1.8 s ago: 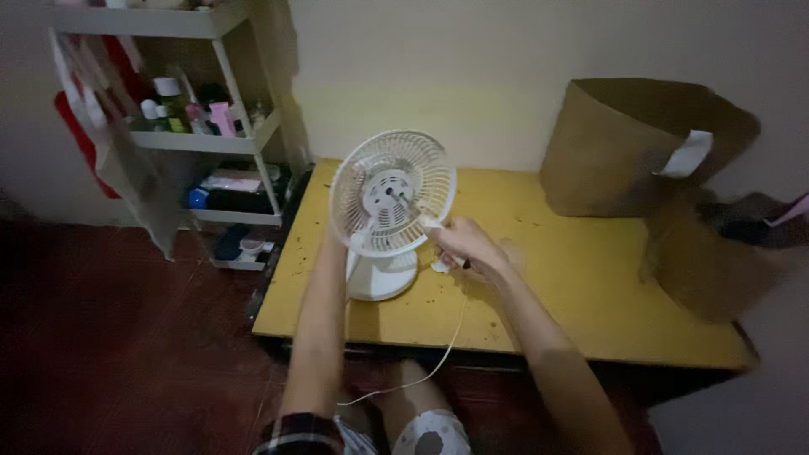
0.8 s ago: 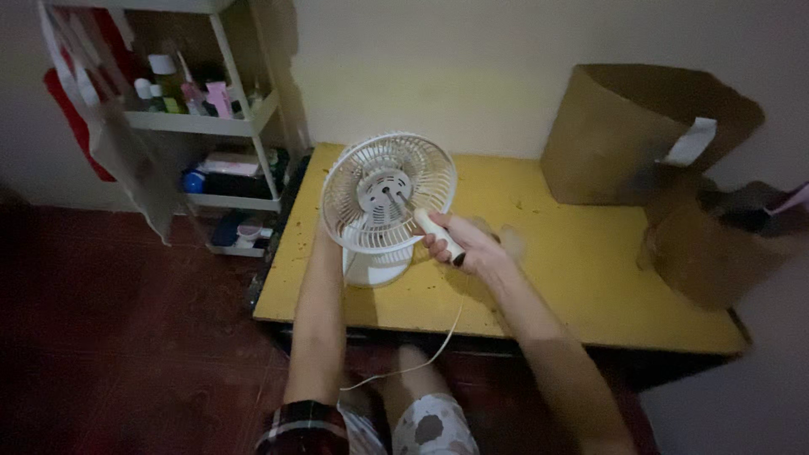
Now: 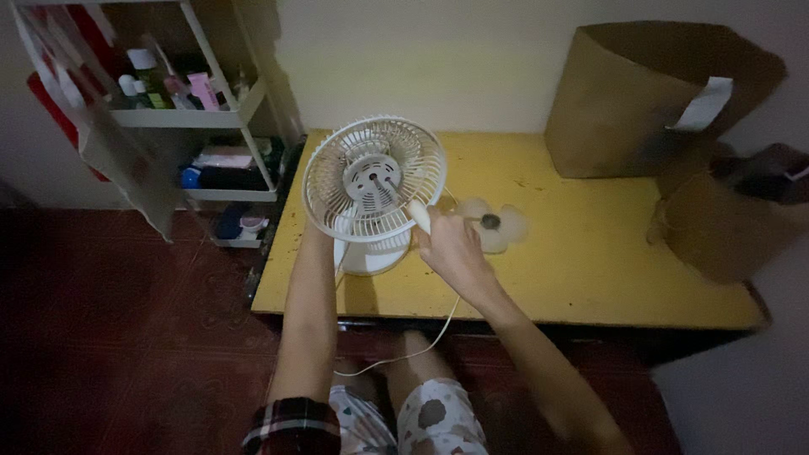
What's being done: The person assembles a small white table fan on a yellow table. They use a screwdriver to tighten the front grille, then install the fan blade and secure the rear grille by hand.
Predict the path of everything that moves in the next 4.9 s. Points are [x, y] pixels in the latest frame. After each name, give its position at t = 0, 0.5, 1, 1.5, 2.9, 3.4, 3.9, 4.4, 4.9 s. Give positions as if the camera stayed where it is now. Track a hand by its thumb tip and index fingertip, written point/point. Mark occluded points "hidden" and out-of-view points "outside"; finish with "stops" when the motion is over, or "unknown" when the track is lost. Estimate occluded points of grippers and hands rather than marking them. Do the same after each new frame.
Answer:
white table fan: [374, 193] [375, 195] [367, 200] [378, 214] [367, 195] [372, 196] [367, 196] [367, 210] [367, 210]
white-handled screwdriver: [420, 214] [409, 218] [435, 257] [502, 280] [512, 296] stops
translucent three-blade fan propeller: [490, 222] [490, 222] [490, 222] [490, 222] [490, 222] [490, 222] [495, 229] [528, 169] [372, 189]
left hand: [334, 154]/[346, 146] [335, 156]/[349, 147] [327, 151]/[343, 144] [370, 251]/[340, 220] [362, 261]/[351, 250] [369, 256]/[351, 242] [385, 260]/[358, 241] [330, 219]/[325, 219] [343, 201]/[319, 185]
right hand: [421, 233]/[425, 218] [404, 228]/[415, 228] [444, 253]/[438, 258] [507, 286]/[508, 269] [355, 209]/[355, 204] [475, 208]/[461, 183] [530, 209]/[554, 215] [570, 167]/[592, 163] [413, 181]/[418, 177]

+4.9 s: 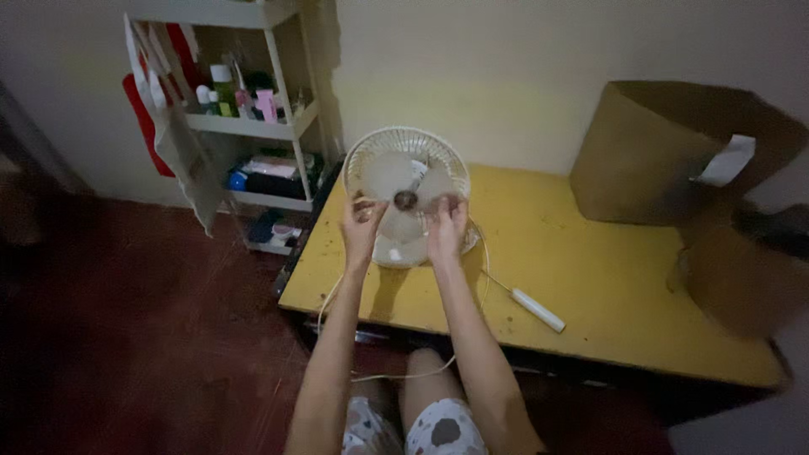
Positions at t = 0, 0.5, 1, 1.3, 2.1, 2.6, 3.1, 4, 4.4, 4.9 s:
translucent three-blade fan propeller: [406, 200] [410, 208] [409, 209] [414, 210] [438, 209] [420, 237] [429, 211] [427, 204] [448, 219] [430, 214]
left hand: [381, 203]/[362, 190] [387, 264]/[383, 236] [399, 272]/[382, 249] [400, 274]/[379, 252] [392, 249]/[385, 249] [408, 251]/[412, 244] [414, 220]/[411, 216] [411, 213]/[408, 203] [392, 225]/[398, 199] [326, 193]/[327, 181]
right hand: [442, 197]/[447, 194] [445, 198]/[451, 191] [444, 200]/[452, 188] [449, 203]/[456, 193] [469, 226]/[471, 221] [456, 259]/[454, 236] [451, 218]/[459, 203] [421, 220]/[433, 194] [451, 234]/[467, 212] [421, 230]/[439, 208]

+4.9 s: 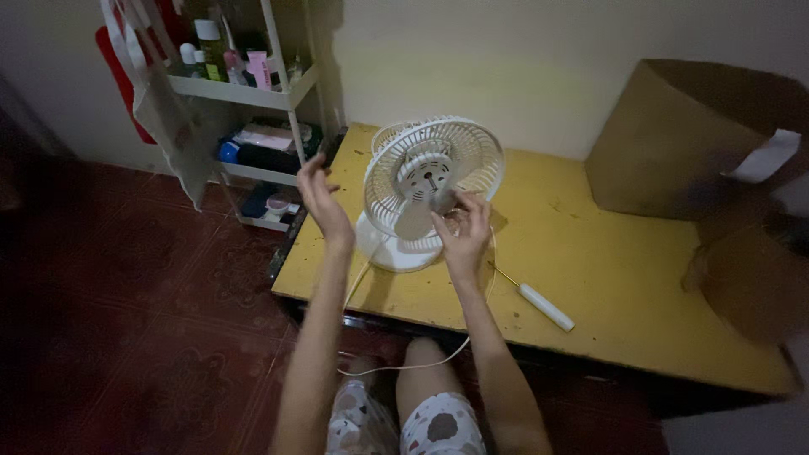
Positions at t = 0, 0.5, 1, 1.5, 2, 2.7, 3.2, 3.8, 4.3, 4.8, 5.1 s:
white table fan: [426, 191] [423, 189] [426, 186] [421, 189] [428, 188] [425, 184] [427, 184] [424, 181] [421, 189] [407, 190] [405, 185]
translucent three-blade fan propeller: [442, 201] [445, 192] [435, 183] [486, 220] [461, 204] [454, 192] [463, 196] [453, 192] [440, 190] [415, 189] [409, 180]
left hand: [323, 173]/[325, 158] [391, 136]/[409, 137] [402, 151]/[419, 152] [389, 147]/[408, 154] [394, 144]/[407, 146] [394, 148]/[390, 141] [393, 145]/[390, 139] [392, 144]/[390, 134] [390, 146]/[379, 144] [370, 144]/[383, 143] [357, 139]/[367, 138]
right hand: [432, 219]/[454, 195] [432, 204]/[456, 189] [424, 192]/[450, 180] [482, 228]/[479, 217] [451, 221]/[474, 196] [445, 207]/[468, 182] [460, 213]/[481, 192] [449, 207]/[468, 183] [431, 196]/[452, 185] [452, 184]/[453, 179] [418, 145]/[421, 141]

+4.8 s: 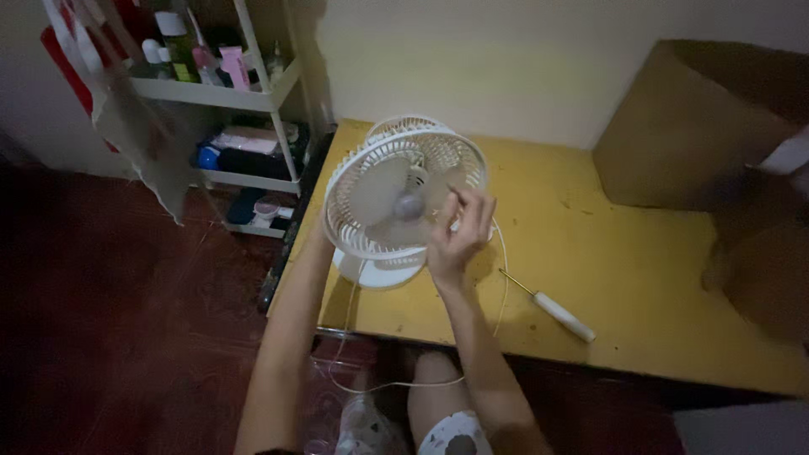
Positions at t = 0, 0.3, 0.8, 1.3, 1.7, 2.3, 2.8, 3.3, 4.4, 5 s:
left hand: [357, 153]/[374, 147] [343, 147]/[356, 142] [334, 144]/[348, 138] [285, 158]/[309, 137] [357, 171]/[357, 144] [357, 168]/[358, 142] [355, 168]/[358, 143] [360, 172]/[352, 137] [390, 218]/[324, 160] [434, 292]/[434, 278]
right hand: [452, 198]/[453, 193] [411, 155]/[414, 151] [418, 144]/[417, 145] [462, 228]/[457, 215] [476, 202]/[460, 170] [477, 220]/[460, 193] [467, 221]/[455, 180] [457, 210]/[450, 190] [411, 212]/[474, 156] [444, 199]/[444, 196]

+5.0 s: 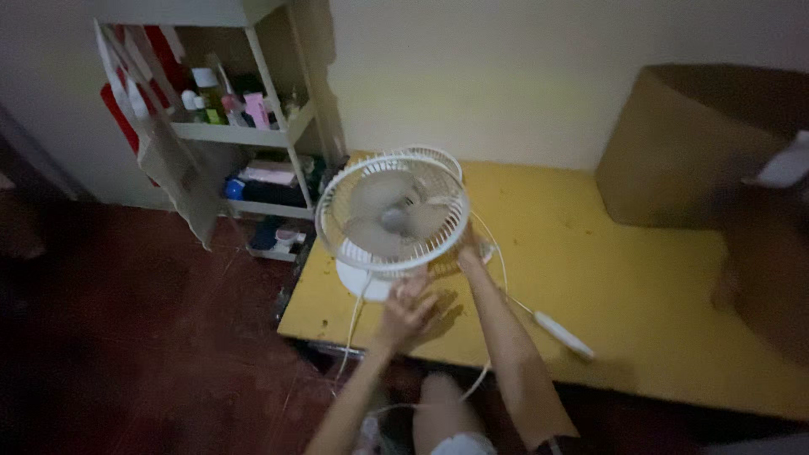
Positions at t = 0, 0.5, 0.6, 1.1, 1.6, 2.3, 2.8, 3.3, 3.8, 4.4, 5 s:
round white front grille: [425, 168] [421, 167] [432, 153] [484, 220] [467, 236] [467, 236] [467, 236] [467, 236] [467, 236] [527, 152] [413, 226]
left hand: [434, 305]/[432, 290] [428, 289]/[420, 272] [427, 291]/[418, 271] [375, 271]/[334, 269] [358, 248]/[348, 230] [398, 271]/[387, 244] [399, 265]/[380, 250] [403, 260]/[375, 249] [405, 265]/[384, 251] [318, 269]/[310, 259] [330, 250]/[333, 229]
right hand: [448, 221]/[450, 219] [427, 207]/[428, 205] [444, 192]/[446, 188] [475, 258]/[474, 250] [489, 226]/[483, 214] [455, 224]/[464, 197] [476, 236]/[468, 221] [402, 257]/[409, 239] [402, 264]/[405, 242] [553, 192]/[552, 187] [498, 237]/[477, 221]

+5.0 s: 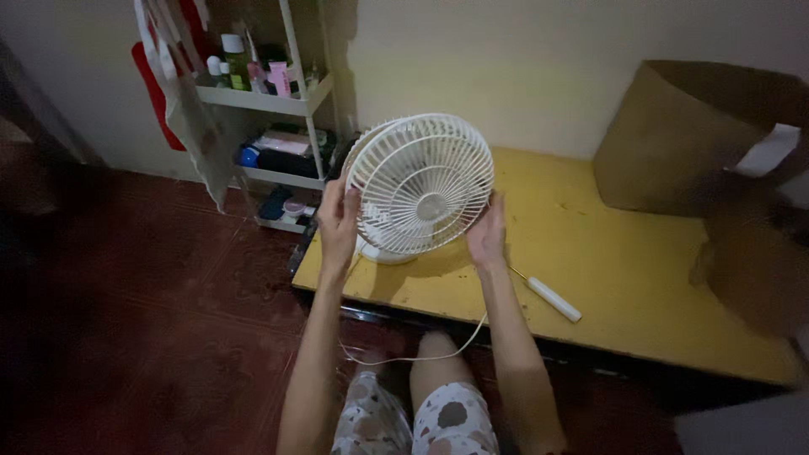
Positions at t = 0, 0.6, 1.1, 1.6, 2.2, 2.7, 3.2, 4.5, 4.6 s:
left hand: [353, 188]/[355, 172] [372, 206]/[342, 179] [368, 206]/[340, 183] [367, 204]/[341, 179] [365, 202]/[340, 184] [375, 193]/[344, 158] [376, 191]/[345, 156] [385, 227]/[356, 206] [385, 228]/[357, 207]
right hand: [499, 195]/[480, 182] [475, 190]/[483, 174] [468, 180]/[478, 163] [467, 180]/[478, 163] [466, 175]/[476, 159] [468, 174]/[477, 160] [467, 177]/[477, 158] [450, 221]/[467, 197] [451, 221]/[464, 197]

